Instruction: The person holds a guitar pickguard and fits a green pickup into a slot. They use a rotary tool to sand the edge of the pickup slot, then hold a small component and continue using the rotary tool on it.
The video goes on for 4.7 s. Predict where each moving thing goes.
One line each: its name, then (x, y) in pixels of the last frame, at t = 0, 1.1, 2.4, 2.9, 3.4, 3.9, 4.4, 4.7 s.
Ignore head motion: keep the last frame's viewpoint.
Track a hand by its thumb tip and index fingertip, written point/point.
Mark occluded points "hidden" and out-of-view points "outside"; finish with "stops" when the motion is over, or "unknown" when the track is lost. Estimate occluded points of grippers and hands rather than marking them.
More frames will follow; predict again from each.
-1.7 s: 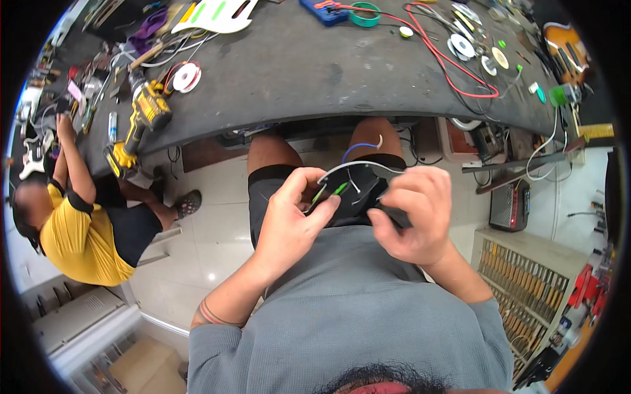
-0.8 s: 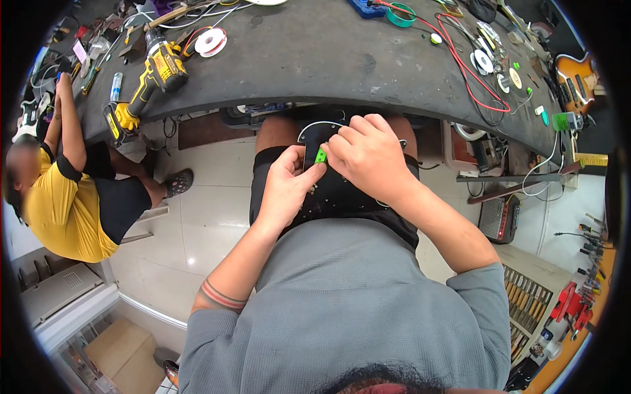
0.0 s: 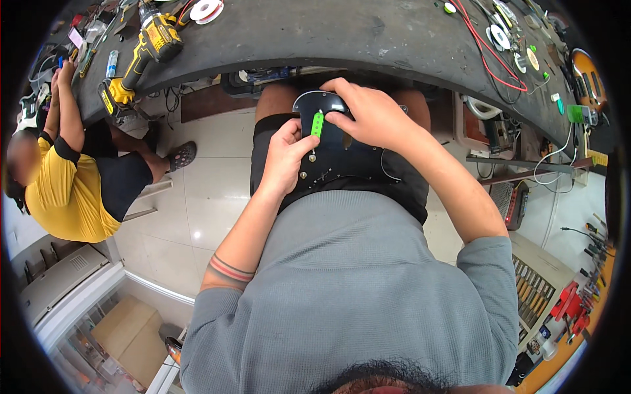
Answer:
black guitar pickguard: (340, 145) (342, 148) (341, 146) (337, 126) (347, 151) (338, 137) (338, 131) (336, 131)
green guitar pickup: (317, 124) (321, 129) (323, 133) (324, 110) (333, 145) (330, 125) (335, 113) (335, 113)
left hand: (318, 137)/(317, 124) (320, 141)/(320, 130) (317, 150)/(321, 131) (309, 137)/(314, 103) (297, 163)/(326, 127) (300, 133)/(317, 112) (315, 118)/(317, 106) (323, 121)/(322, 104)
right hand: (331, 114)/(327, 86) (331, 117)/(329, 96) (337, 117)/(334, 104) (351, 96)/(350, 81) (368, 152)/(365, 123) (362, 117)/(358, 105) (367, 103)/(357, 96) (366, 103)/(356, 94)

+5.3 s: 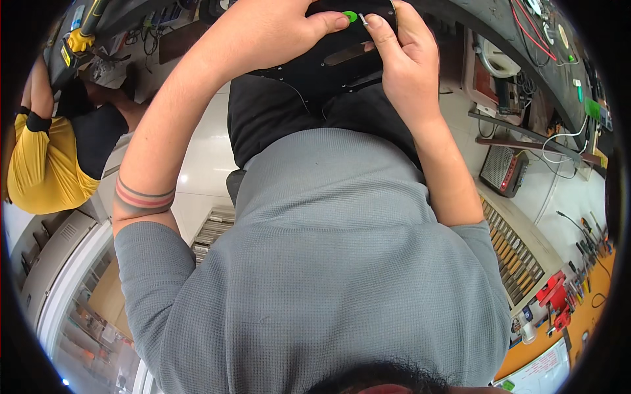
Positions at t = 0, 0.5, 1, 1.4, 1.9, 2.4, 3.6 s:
black guitar pickguard: (323, 51) (322, 59) (324, 62) (333, 50) (342, 50) (349, 96) (353, 106)
green guitar pickup: (335, 20) (336, 24) (343, 27) (343, 10) (300, 12) (321, 66) (325, 80)
left hand: (343, 19)/(328, 6) (346, 26)/(327, 9) (354, 28)/(345, 8) (352, 19)/(336, 3) (303, 6)/outside (326, 63)/(326, 32) (327, 83)/(323, 64)
right hand: (373, 17)/(367, 11) (375, 19)/(368, 15) (383, 23)/(374, 16) outside outside (349, 14)/(340, 14) (343, 32)/(338, 32)

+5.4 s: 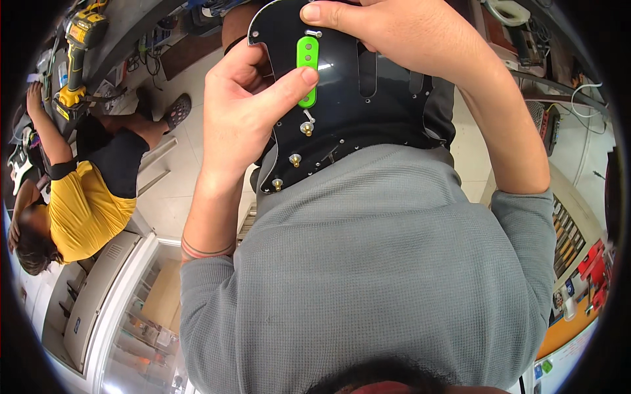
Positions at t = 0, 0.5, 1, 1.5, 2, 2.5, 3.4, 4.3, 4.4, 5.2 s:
black guitar pickguard: (345, 97) (347, 91) (345, 92) (328, 50) outside hidden outside (386, 112) (384, 122) (379, 131)
green guitar pickup: (307, 72) (309, 66) (308, 73) (318, 56) (288, 98) hidden hidden (348, 79) (347, 91) (345, 100)
left hand: (316, 70)/(308, 47) (307, 96)/(306, 87) (306, 113)/(312, 103) (278, 110)/(284, 66) (190, 134)/(125, 55) unknown
right hand: (306, 12)/(307, 12) (317, 11)/(315, 9) (314, 13)/(309, 11) (380, 11)/outside (475, 166)/(501, 240) unknown

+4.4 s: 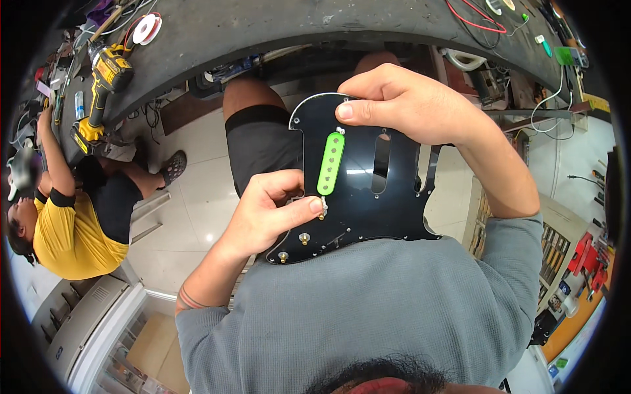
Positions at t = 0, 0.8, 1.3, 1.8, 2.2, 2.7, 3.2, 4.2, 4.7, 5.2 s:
black guitar pickguard: (358, 184) (355, 191) (354, 195) (354, 197) (351, 200) (351, 201) (352, 195) (353, 190) stops
green guitar pickup: (331, 164) (330, 170) (329, 175) (329, 179) (327, 183) (328, 183) (327, 177) (329, 170) stops
left hand: (321, 202)/(322, 198) (322, 207)/(321, 206) (328, 199)/(326, 197) (338, 166)/(322, 177) (336, 173)/(312, 189) (337, 176)/(314, 191) (337, 165)/(318, 180) (295, 157)/(336, 143) (316, 176)/(335, 148) (313, 176)/(338, 143)
right hand: (333, 115)/(345, 128) (332, 121)/(342, 135) (331, 127)/(333, 136) (332, 134)/(345, 145) (332, 137)/(346, 149) (328, 135)/(349, 151) (328, 124)/(346, 138) (330, 123)/(327, 120) (330, 125)/(331, 123) (333, 120)/(326, 118)

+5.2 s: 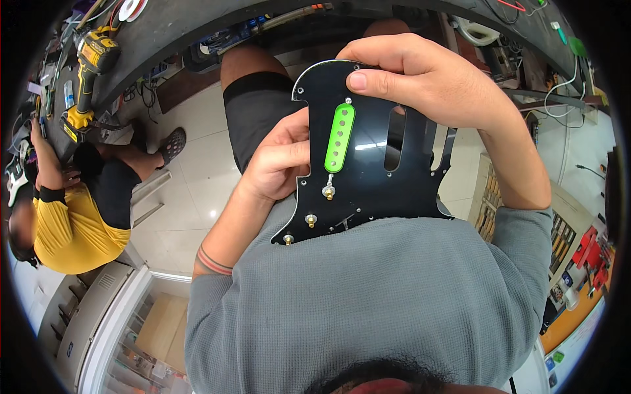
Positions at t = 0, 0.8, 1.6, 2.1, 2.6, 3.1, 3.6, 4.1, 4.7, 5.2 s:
black guitar pickguard: (367, 162) (366, 165) (357, 163) (335, 150) (337, 135) (329, 130) (330, 128) (336, 133) (349, 125) (359, 128)
green guitar pickup: (339, 138) (335, 144) (343, 137) (333, 115) (320, 93) (312, 103) (317, 104) (328, 106) (339, 99) (324, 109)
small metal spring: hidden hidden hidden hidden hidden hidden hidden (332, 69) (351, 67) (361, 70)
left hand: (320, 146)/(347, 111) (322, 149)/(346, 109) (319, 140)/(349, 117) (311, 109)/(339, 88) (317, 92)/(333, 71) (310, 107)/(319, 81) (313, 113)/(317, 80) (322, 116)/(326, 79) (336, 121)/(334, 77) (333, 116)/(333, 83)
right hand: (344, 82)/(335, 82) (351, 75)/(331, 74) (357, 110)/(383, 107) (359, 89)/(361, 79) (352, 69)/(357, 54) (351, 143)/(350, 134) (350, 142)/(359, 138) (357, 147)/(362, 145) (368, 64)/(378, 78) (380, 77)/(386, 78)

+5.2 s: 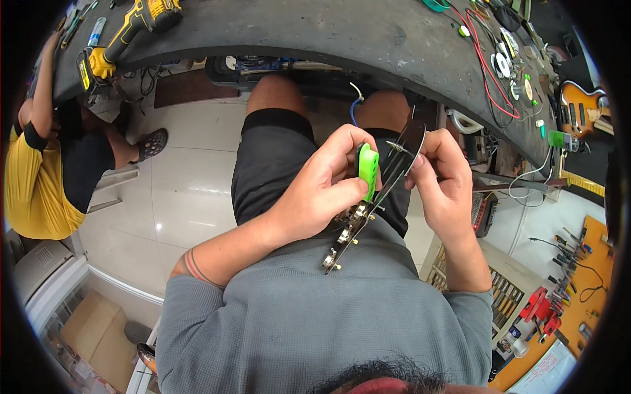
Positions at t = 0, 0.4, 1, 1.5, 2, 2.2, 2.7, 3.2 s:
black guitar pickguard: (383, 192) (381, 194) (381, 197) (385, 195) (385, 187) (380, 186) (359, 170) (335, 156)
green guitar pickup: (368, 171) (371, 167) (365, 193) (375, 195) (373, 193) (370, 191) (354, 176) hidden
left hand: (377, 180)/(379, 153) (382, 165)/(381, 158) (371, 177)/(357, 185) (384, 164)/(398, 147) (389, 41)/(388, 34) (403, 9)/(406, 1) (363, 175)/(354, 155) (327, 154)/(322, 155)
right hand: (411, 158)/(415, 160) (416, 153)/(420, 151) (414, 165)/(418, 161) (415, 162)/(418, 158) (414, 161)/(423, 160) (414, 156)/(421, 155) (391, 145)/(402, 141) (389, 100)/(401, 97)

